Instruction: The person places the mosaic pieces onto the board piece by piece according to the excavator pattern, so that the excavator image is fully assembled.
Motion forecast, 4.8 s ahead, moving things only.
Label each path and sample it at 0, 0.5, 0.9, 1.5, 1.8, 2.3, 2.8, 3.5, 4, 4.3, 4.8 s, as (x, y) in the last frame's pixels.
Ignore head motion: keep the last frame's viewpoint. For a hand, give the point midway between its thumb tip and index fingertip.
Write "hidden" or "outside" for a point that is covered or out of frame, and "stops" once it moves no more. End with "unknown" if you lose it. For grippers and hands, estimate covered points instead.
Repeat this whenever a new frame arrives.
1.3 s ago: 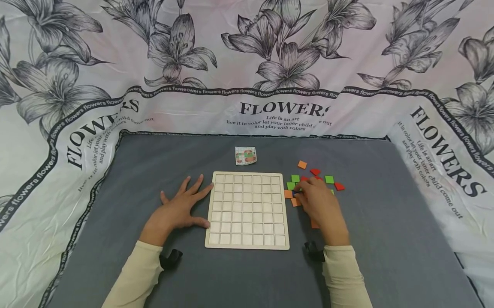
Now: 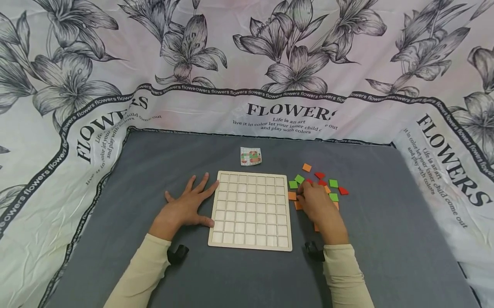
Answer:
right hand: (301, 195) (302, 196) (289, 190) (284, 197) (284, 199) (282, 199) (285, 199) (288, 197) (289, 196) (303, 189) (306, 193)

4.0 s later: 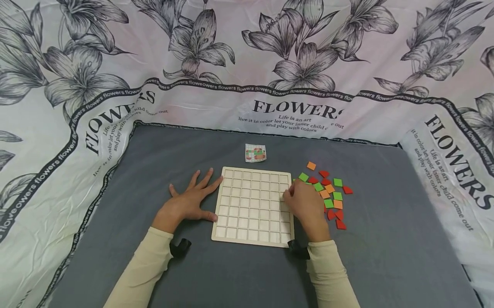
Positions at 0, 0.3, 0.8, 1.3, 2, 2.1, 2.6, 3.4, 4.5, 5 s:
orange square tile: (302, 204) (302, 204) (302, 204) (302, 204) (302, 207) (303, 206) (286, 205) stops
right hand: (294, 194) (308, 187) (311, 192) (305, 203) (307, 208) (307, 207) (291, 206) (287, 207) (303, 194) (312, 189)

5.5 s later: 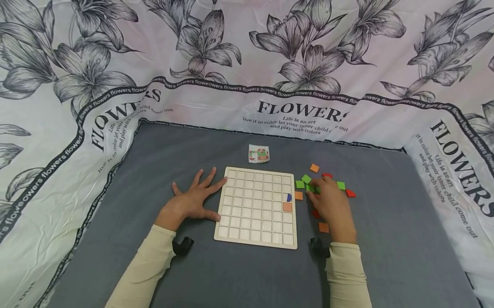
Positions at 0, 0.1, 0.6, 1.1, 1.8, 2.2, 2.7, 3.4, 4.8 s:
green square tile: (310, 188) (310, 188) (310, 189) (293, 189) (278, 196) stops
right hand: (311, 190) (311, 190) (311, 190) (296, 188) (281, 196) (279, 196) (279, 198) (300, 185) (322, 188)

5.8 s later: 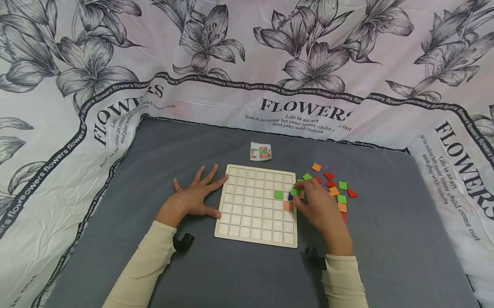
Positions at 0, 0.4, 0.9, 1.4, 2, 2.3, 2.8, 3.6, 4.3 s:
green square tile: (295, 192) (281, 200) (278, 204) stops
right hand: (298, 192) (284, 202) (281, 207) (280, 207) (282, 208) (287, 203) (300, 195) (309, 184) (303, 183)

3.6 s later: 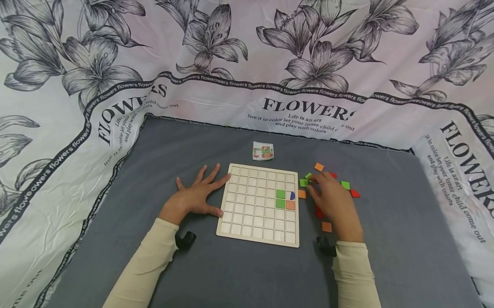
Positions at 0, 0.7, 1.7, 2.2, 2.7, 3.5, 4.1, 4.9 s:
green square tile: (303, 182) (303, 182) (296, 191) (274, 198) (271, 201) stops
right hand: (311, 184) (306, 182) (301, 192) (279, 199) (275, 203) (273, 205) (273, 204) (277, 198)

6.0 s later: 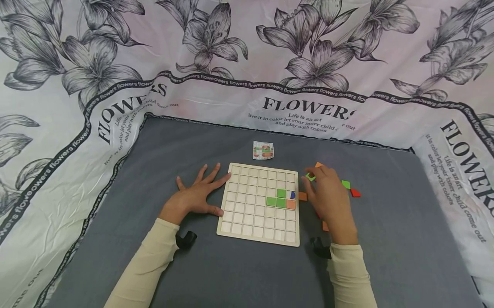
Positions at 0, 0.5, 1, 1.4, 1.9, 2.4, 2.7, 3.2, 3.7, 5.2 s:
green square tile: (310, 177) (310, 177) (310, 176) (310, 176) (310, 176) (300, 175) (288, 179) (269, 188) (259, 199) (261, 200)
right hand: (308, 176) (314, 174) (314, 177) (315, 177) (315, 176) (305, 177) (293, 180) (274, 189) (266, 199) (268, 198)

